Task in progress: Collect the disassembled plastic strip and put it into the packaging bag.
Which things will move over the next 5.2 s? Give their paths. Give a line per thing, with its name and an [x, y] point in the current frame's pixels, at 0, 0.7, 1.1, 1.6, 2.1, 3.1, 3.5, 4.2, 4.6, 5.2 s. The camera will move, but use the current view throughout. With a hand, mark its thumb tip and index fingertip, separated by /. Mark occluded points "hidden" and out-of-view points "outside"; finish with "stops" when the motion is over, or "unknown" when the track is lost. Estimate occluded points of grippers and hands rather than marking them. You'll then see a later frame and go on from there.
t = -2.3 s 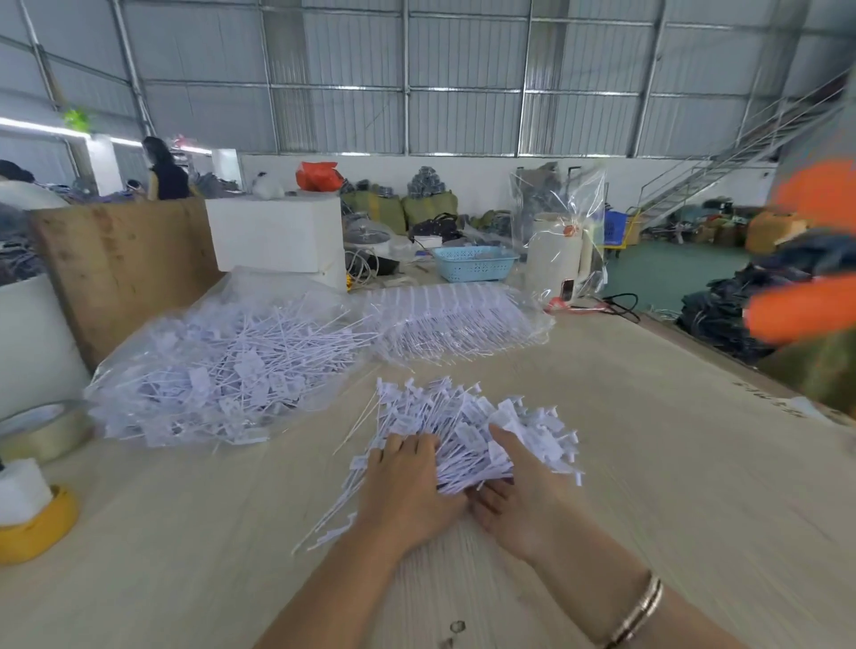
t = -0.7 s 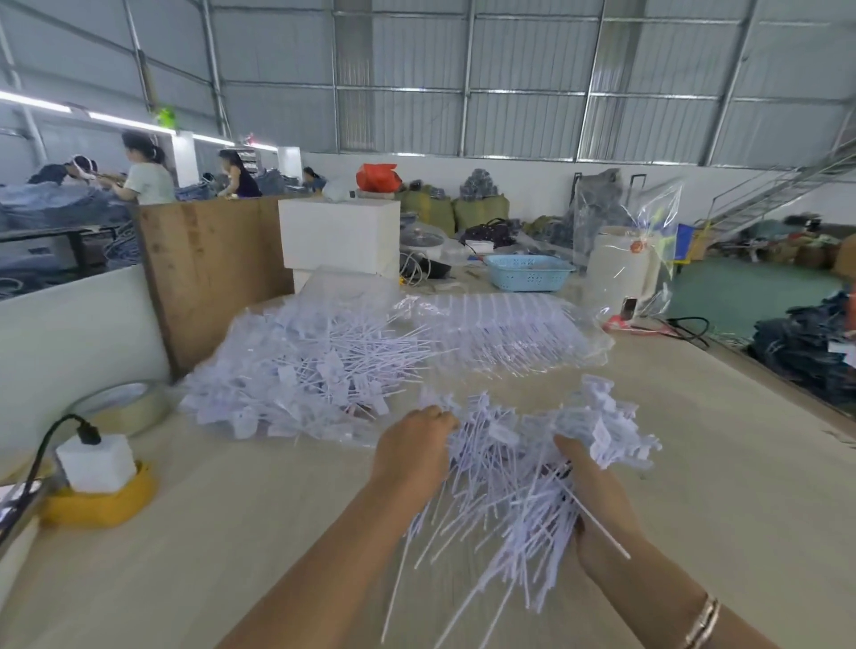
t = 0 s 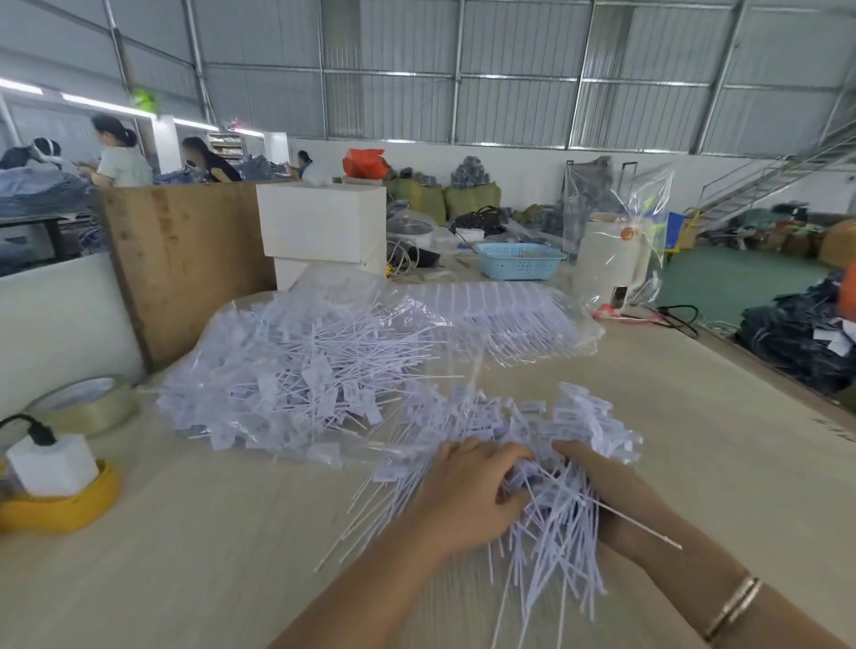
clear plastic bag of loose white strips: [294, 365] [294, 365] [294, 365] [294, 365] [294, 360] [276, 355] [294, 362] [297, 371] stops
pile of white plastic tag strips: [461, 455] [446, 454] [441, 458] [393, 477] [393, 477] [393, 477] [393, 477] [453, 466] [466, 461] [484, 460]
handful of white plastic tag strips: [572, 475] [594, 460] [630, 436] [575, 404] [433, 441] [386, 341] hidden hidden hidden hidden
left hand: [531, 485]/[532, 455] [498, 452]/[538, 442] [482, 487]/[506, 503] [382, 387]/[413, 387] [269, 305]/[270, 313] [339, 387]/[336, 381] [305, 399]/[305, 376] [375, 474]/[362, 462] [400, 475]/[386, 455] [440, 459]/[428, 438]
right hand: [546, 445]/[533, 453] [564, 455]/[566, 465] [597, 424]/[599, 426] [542, 416]/[555, 408] [393, 442]/[410, 439] [335, 354]/[368, 362] [434, 358]/[439, 380] [532, 447]/[557, 458] [530, 445]/[541, 451] [514, 527]/[566, 536]

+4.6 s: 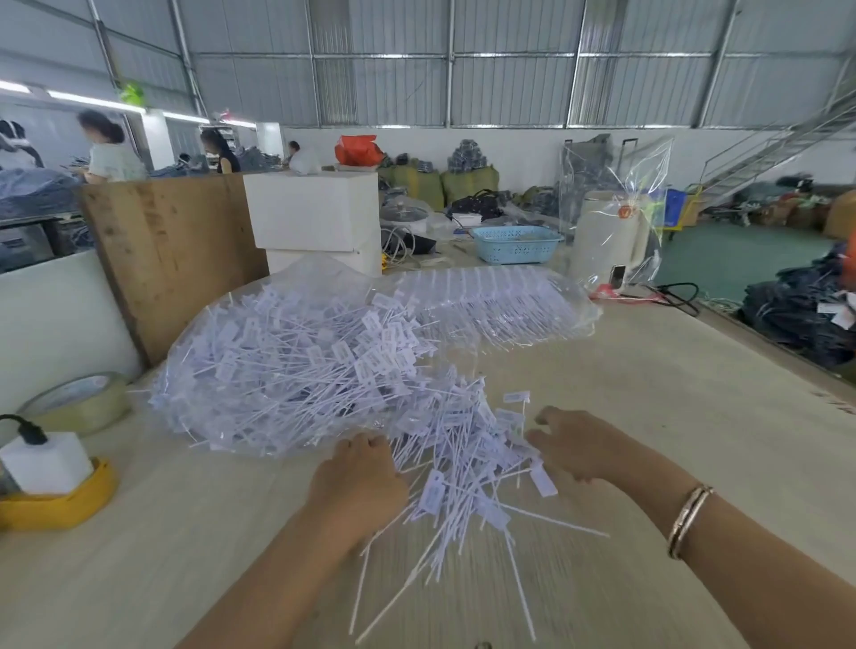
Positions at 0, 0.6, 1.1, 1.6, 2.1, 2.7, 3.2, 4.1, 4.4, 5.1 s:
pile of white plastic tag strips: [457, 446] [474, 444] [482, 444] [483, 440] [482, 436] [491, 450] [512, 449] [496, 438] [509, 435] [498, 424]
left hand: [395, 462]/[381, 442] [434, 445]/[424, 425] [431, 441]/[423, 416] [462, 448]/[417, 421] [478, 467]/[428, 424] [436, 438]/[415, 436] [473, 437]/[452, 409] [489, 462]/[480, 428] [507, 453]/[500, 415] [523, 465]/[519, 441]
right hand: [525, 428]/[537, 434] [509, 510]/[560, 517] [557, 415]/[575, 448] [532, 356]/[522, 362] [510, 370]/[510, 370] [562, 403]/[585, 439] [532, 431]/[565, 467] [523, 449]/[545, 465] [549, 444]/[566, 459] [520, 433]/[550, 439]

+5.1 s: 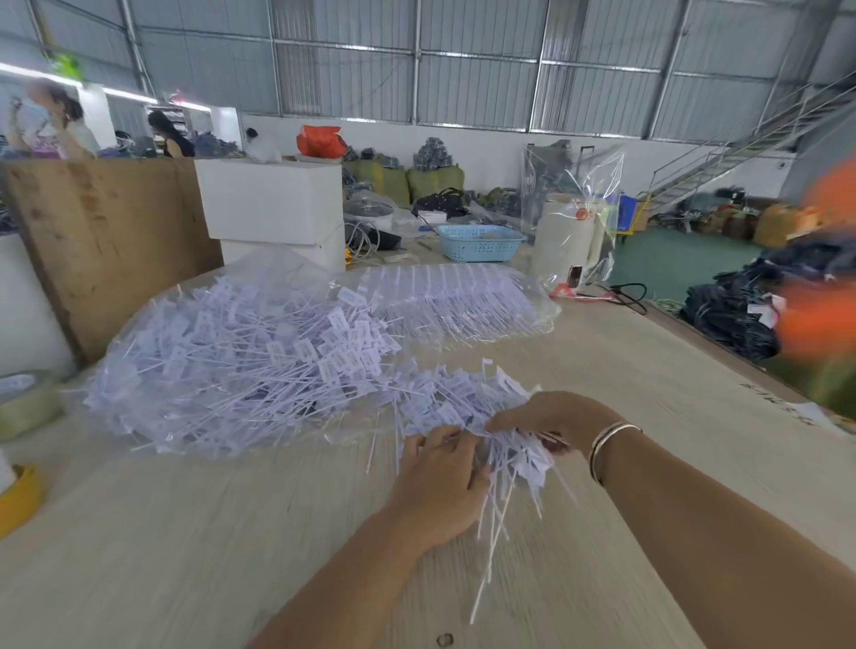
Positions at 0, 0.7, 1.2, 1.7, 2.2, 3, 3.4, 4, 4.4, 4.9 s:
pile of white plastic tag strips: [461, 418] [430, 429] [432, 434] [433, 433] [420, 423] [411, 441] [413, 445] [357, 451] stops
handful of white plastic tag strips: hidden [556, 420] [574, 393] [542, 413] [512, 435] [557, 350] [512, 376] [540, 351] [399, 354] [350, 317]
left hand: [485, 458]/[481, 434] [470, 455]/[472, 459] [449, 414]/[454, 421] [462, 371]/[472, 387] [478, 391]/[476, 395] [470, 445]/[477, 437] [456, 404]/[455, 384] [416, 407]/[432, 385] [262, 379]/[244, 341] [196, 294]/[199, 313]
right hand: [483, 427]/[511, 432] [541, 424]/[546, 439] [554, 388]/[552, 405] [524, 418]/[522, 427] [486, 436]/[480, 437] [543, 343]/[535, 362] [505, 377]/[500, 394] [533, 352]/[530, 369] [385, 376]/[398, 388] [321, 316]/[321, 324]

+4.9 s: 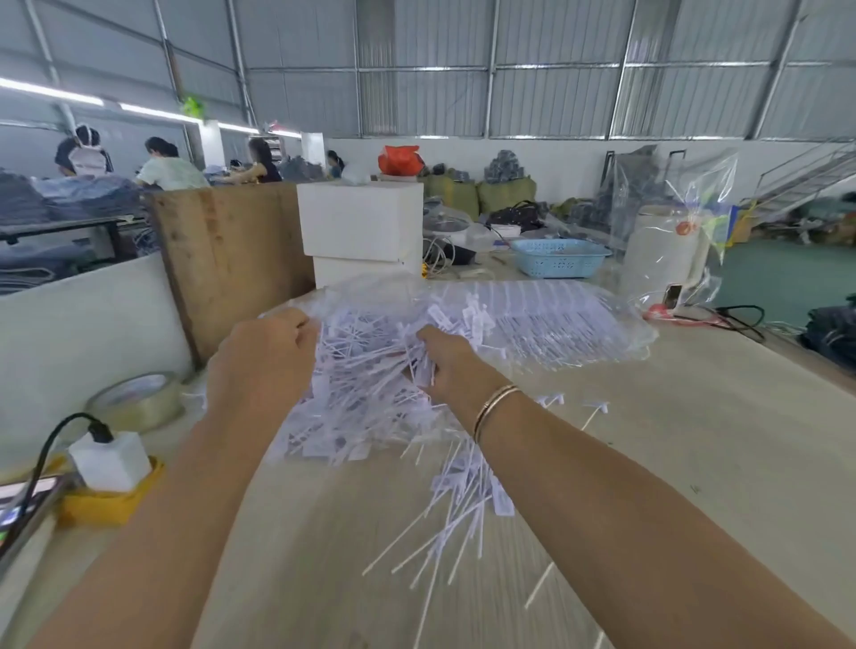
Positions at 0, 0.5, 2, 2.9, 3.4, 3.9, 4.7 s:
clear plastic bag of loose white strips: [348, 368] [342, 359] [342, 352] [346, 379] stops
pile of white plastic tag strips: [465, 488] [465, 488] [465, 488] [506, 470] [527, 484] [525, 488] [545, 499]
handful of white plastic tag strips: [439, 337] [428, 323] hidden hidden hidden hidden hidden
left hand: [304, 313]/[304, 330] [347, 328]/[349, 307] [371, 461]/[346, 457] [513, 494]/[468, 500] [486, 450]/[455, 434] [495, 451]/[472, 441] [533, 437]/[535, 457]
right hand: [410, 335]/[410, 343] [381, 327]/[379, 324] [369, 398]/[371, 408] [531, 442]/[522, 428] [514, 449]/[506, 451] [595, 454]/[588, 482] [557, 433]/[561, 408]

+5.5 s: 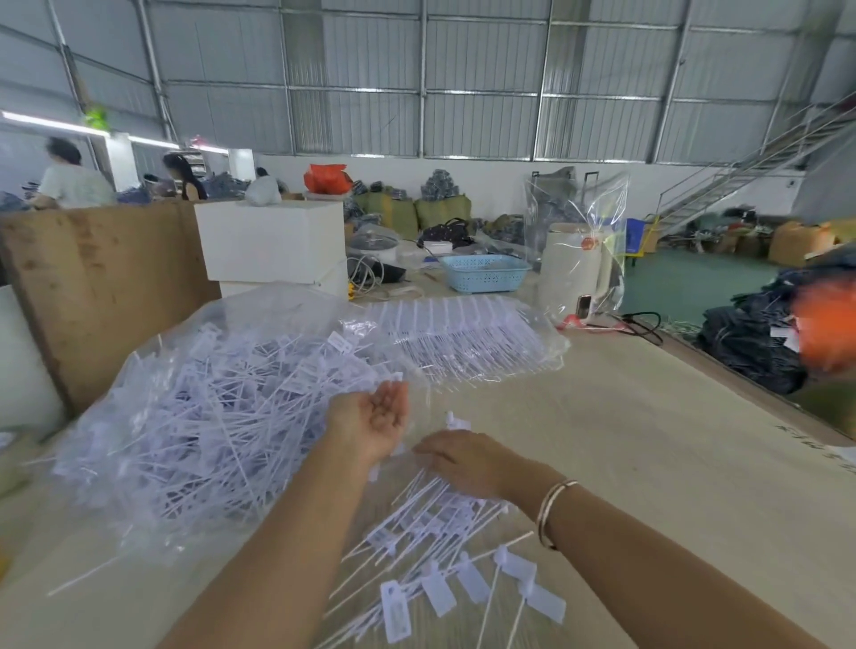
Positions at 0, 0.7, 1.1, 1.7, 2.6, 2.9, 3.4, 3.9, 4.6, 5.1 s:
pile of white plastic tag strips: [435, 529] [441, 534] [454, 500] [458, 494] [475, 488] [472, 498] [419, 511] [456, 496] [443, 416] [229, 350]
left hand: [379, 400]/[394, 389] [431, 457]/[454, 458] [444, 499]/[431, 456] [427, 491]/[441, 458] [510, 526]/[450, 449] [460, 492]/[434, 453] [353, 479]/[370, 467] [347, 460]/[367, 462] [260, 404]/[284, 373] [126, 407]/[134, 398]
right hand: [427, 453]/[415, 447] [473, 599]/[431, 503] [464, 562]/[442, 458] [450, 526]/[431, 437] [448, 427]/[434, 451] [476, 530]/[443, 437] [446, 557]/[396, 469] [462, 508]/[463, 488] [442, 432]/[432, 428] [253, 371]/[246, 341]

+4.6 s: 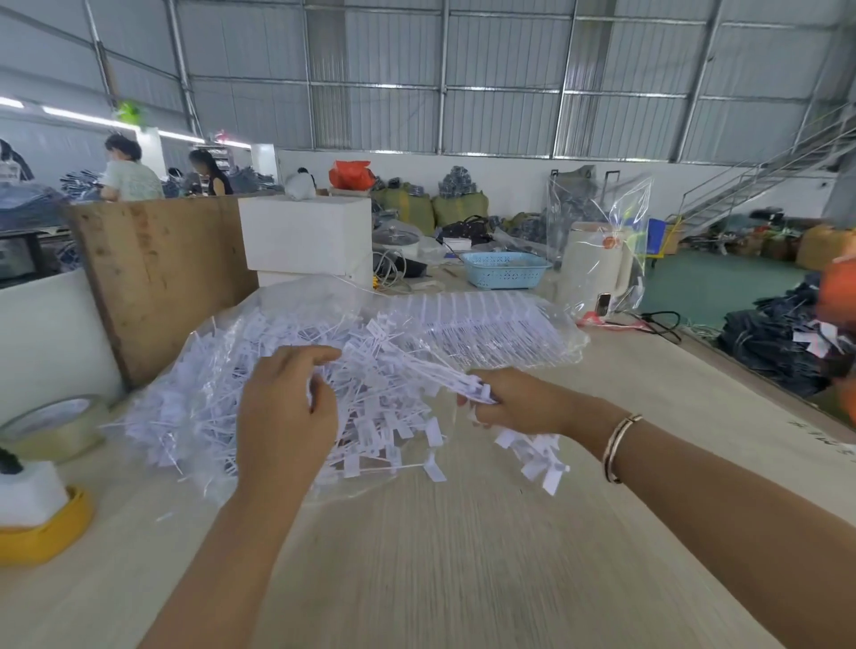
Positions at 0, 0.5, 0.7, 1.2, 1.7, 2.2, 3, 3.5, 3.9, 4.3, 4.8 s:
clear plastic bag of loose white strips: [288, 388] [287, 393] [300, 390] [287, 387] [283, 394] [288, 393] [288, 395] [283, 381] [300, 372] [326, 346] [345, 342]
pile of white plastic tag strips: [475, 395] [303, 327] [290, 389] hidden hidden hidden hidden hidden hidden hidden hidden
left hand: [316, 377]/[337, 350] [201, 376]/[205, 368] [199, 352]/[212, 348] [288, 367]/[298, 380] [281, 421]/[282, 438] [427, 460]/[401, 452] [381, 483]/[370, 465] [360, 392]/[344, 403] [343, 359]/[328, 366] [314, 281]/[297, 284] [231, 253]/[243, 268]
right hand: [472, 412]/[462, 407] [310, 348]/[304, 322] [324, 389]/[301, 367] [298, 373]/[297, 343] [398, 374]/[369, 382] [444, 454]/[448, 431] [418, 420]/[400, 396] [449, 373]/[448, 393] [425, 316]/[454, 342] [519, 201]/[510, 227] [548, 198]/[532, 218]

